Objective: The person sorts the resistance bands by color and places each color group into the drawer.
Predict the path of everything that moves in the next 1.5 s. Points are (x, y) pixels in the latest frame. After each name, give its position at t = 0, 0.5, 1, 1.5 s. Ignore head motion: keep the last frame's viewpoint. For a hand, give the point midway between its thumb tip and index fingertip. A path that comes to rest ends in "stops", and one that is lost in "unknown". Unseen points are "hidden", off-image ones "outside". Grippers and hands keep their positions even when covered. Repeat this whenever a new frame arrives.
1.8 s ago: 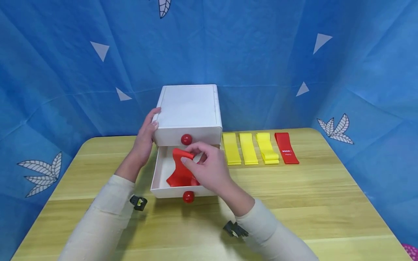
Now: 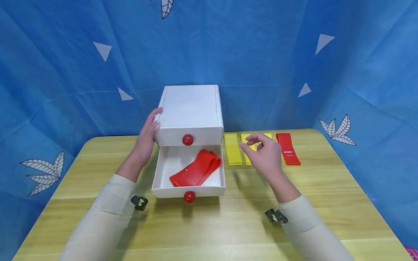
right hand: (245, 142) (268, 129) (279, 122) (285, 123)

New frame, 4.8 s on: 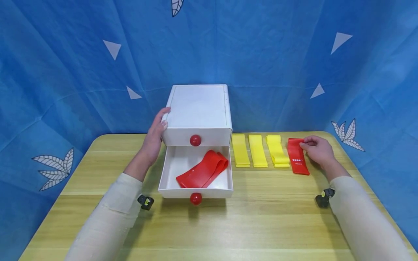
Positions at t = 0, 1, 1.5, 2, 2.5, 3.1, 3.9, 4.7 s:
red resistance band: (297, 156) (302, 156) (308, 153) (306, 153) (295, 149) (273, 143) (230, 141) (181, 163)
right hand: (301, 142) (312, 142) (320, 143) (322, 142) (311, 138) (291, 132) (247, 129) (195, 149)

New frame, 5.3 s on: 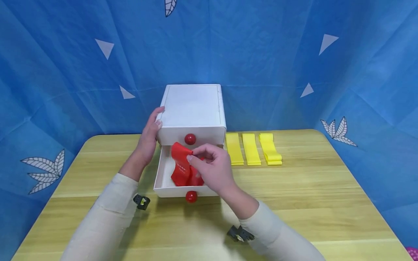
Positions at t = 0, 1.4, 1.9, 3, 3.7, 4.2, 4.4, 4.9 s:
red resistance band: (181, 164) (203, 167) stops
white drawer with red knob: (191, 174) (191, 174) (191, 174) (192, 173) (192, 169) (192, 164) (192, 163) (192, 159)
right hand: (191, 154) (228, 172) (214, 194) (193, 199) (194, 190) (194, 181) (194, 177) (194, 169)

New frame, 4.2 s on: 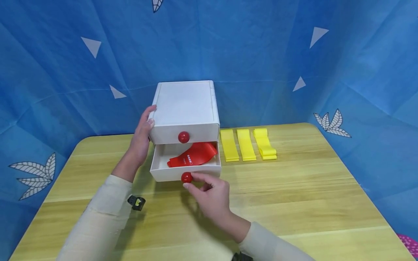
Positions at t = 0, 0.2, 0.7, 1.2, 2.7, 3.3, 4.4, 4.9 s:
white drawer with red knob: (186, 162) (186, 161) (186, 157) (186, 154) (186, 150) stops
right hand: (188, 179) (188, 175) (188, 167) (188, 160) (188, 153) (193, 162) (191, 165) (190, 166)

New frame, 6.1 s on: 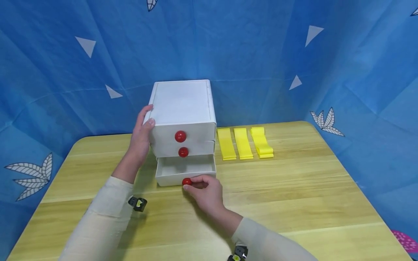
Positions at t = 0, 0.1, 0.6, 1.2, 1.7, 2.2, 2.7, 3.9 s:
white drawer with red knob: (185, 170) (185, 171) (186, 175) (186, 179) stops
right hand: (188, 183) (188, 185) (188, 191) (188, 201) (190, 205) (201, 210) (223, 184) (252, 138)

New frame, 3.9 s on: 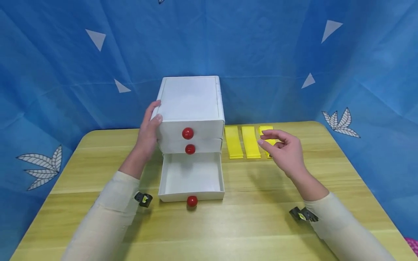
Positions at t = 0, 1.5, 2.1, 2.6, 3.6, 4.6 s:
right hand: (261, 137) (267, 126) (267, 129) (268, 130) (280, 130) (284, 131)

